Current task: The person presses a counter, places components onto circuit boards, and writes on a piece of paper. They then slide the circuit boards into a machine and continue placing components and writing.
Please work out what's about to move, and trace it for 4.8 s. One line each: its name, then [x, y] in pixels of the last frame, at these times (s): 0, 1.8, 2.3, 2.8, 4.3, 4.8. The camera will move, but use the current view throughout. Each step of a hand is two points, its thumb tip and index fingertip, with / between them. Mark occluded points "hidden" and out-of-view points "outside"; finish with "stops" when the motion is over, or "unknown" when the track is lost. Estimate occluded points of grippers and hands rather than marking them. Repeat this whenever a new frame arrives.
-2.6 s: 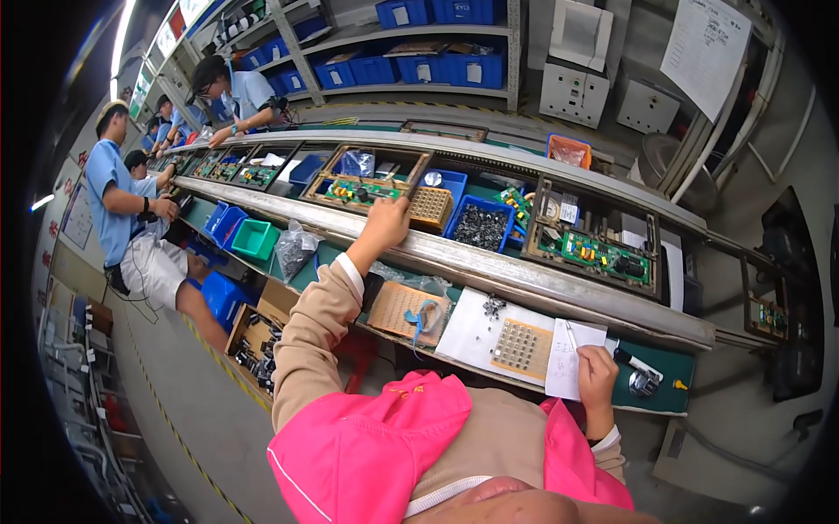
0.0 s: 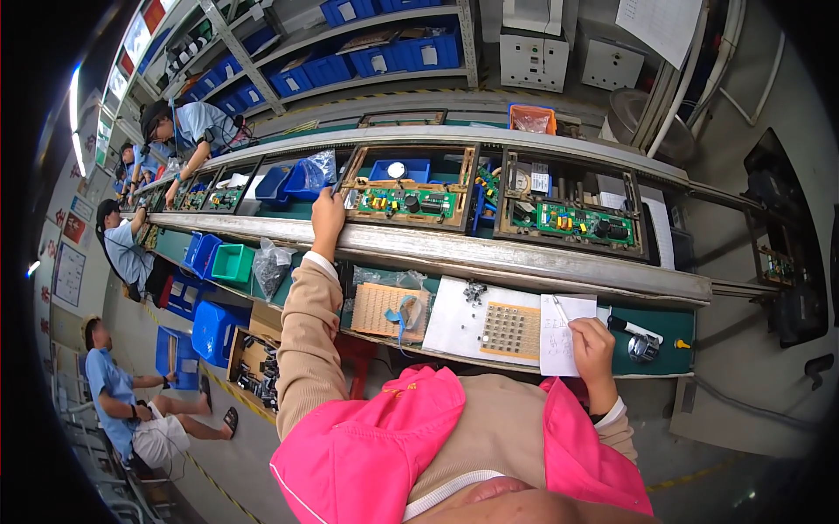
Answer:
small black electronic component: hidden hidden hidden [480, 295] [524, 248] [494, 275]
left hand: [333, 195]/[330, 189] [409, 195]/[401, 188] [406, 188]/[388, 180] [468, 296]/[483, 288] [464, 288]/[470, 280] [474, 274]/[481, 274]
right hand: [579, 328]/[574, 325] [580, 329]/[574, 325] [580, 328]/[574, 324] [539, 319]/[535, 306] [531, 250]/[534, 249] [500, 277]/[496, 277]

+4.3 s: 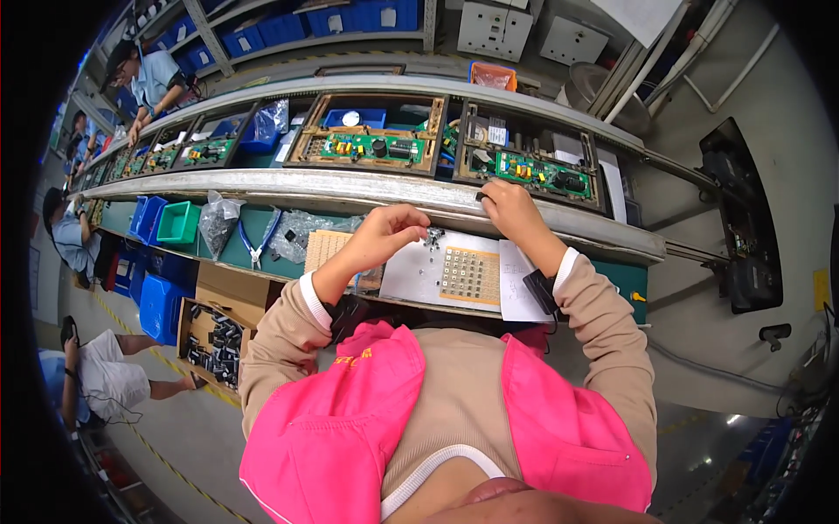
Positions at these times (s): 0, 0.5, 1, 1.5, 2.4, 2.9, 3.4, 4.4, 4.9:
small black electronic component: [481, 196] [456, 216] [471, 251] [411, 196] [349, 141] hidden hidden hidden hidden
left hand: [422, 233]/[427, 226] [436, 214]/[442, 216] [464, 263]/[470, 239] [427, 239]/[430, 211] [360, 148]/[365, 141] [358, 149]/[370, 139] [358, 150]/[370, 140] [361, 147]/[371, 139] [352, 145]/[364, 140]
right hand: [488, 198]/[491, 198] [463, 218]/[458, 218] [473, 251]/[464, 240] [501, 257]/[488, 252] [543, 303]/[541, 297] stops

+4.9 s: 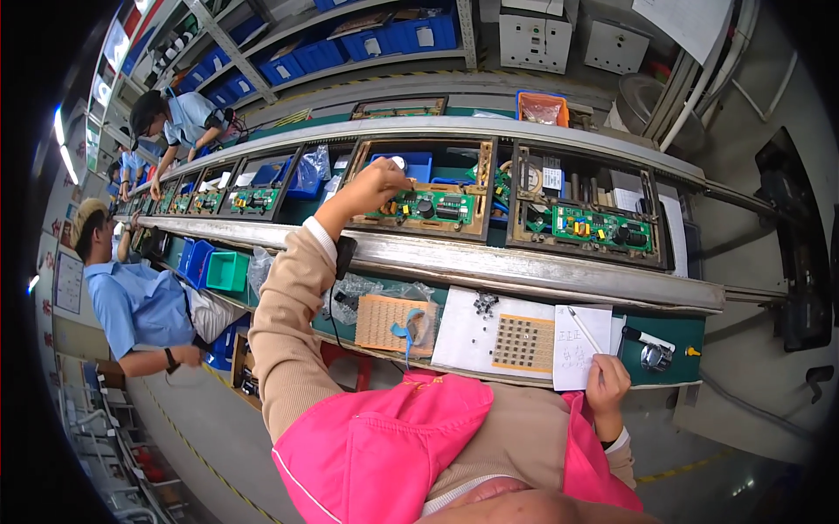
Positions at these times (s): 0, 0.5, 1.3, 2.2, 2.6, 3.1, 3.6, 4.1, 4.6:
dark carrier frame with green circuit board: [587, 207] [587, 207] [587, 207] [651, 219] [655, 221] [655, 221] [655, 221] [658, 220] [670, 221]
white pen: [585, 331] [585, 331] [585, 331] [585, 331] [591, 334] [599, 338] [606, 338] [586, 235] [594, 232]
left hand: [397, 196]/[409, 190] [373, 185]/[379, 180] [328, 203]/[326, 194] stops
right hand: [599, 362]/[597, 358] [600, 362]/[599, 357] [643, 322]/[645, 311] [707, 265]/[706, 263] [578, 341]/[571, 324] [581, 320]/[580, 322] [589, 318]/[587, 319] [597, 230]/[600, 225] [604, 229]/[612, 222]

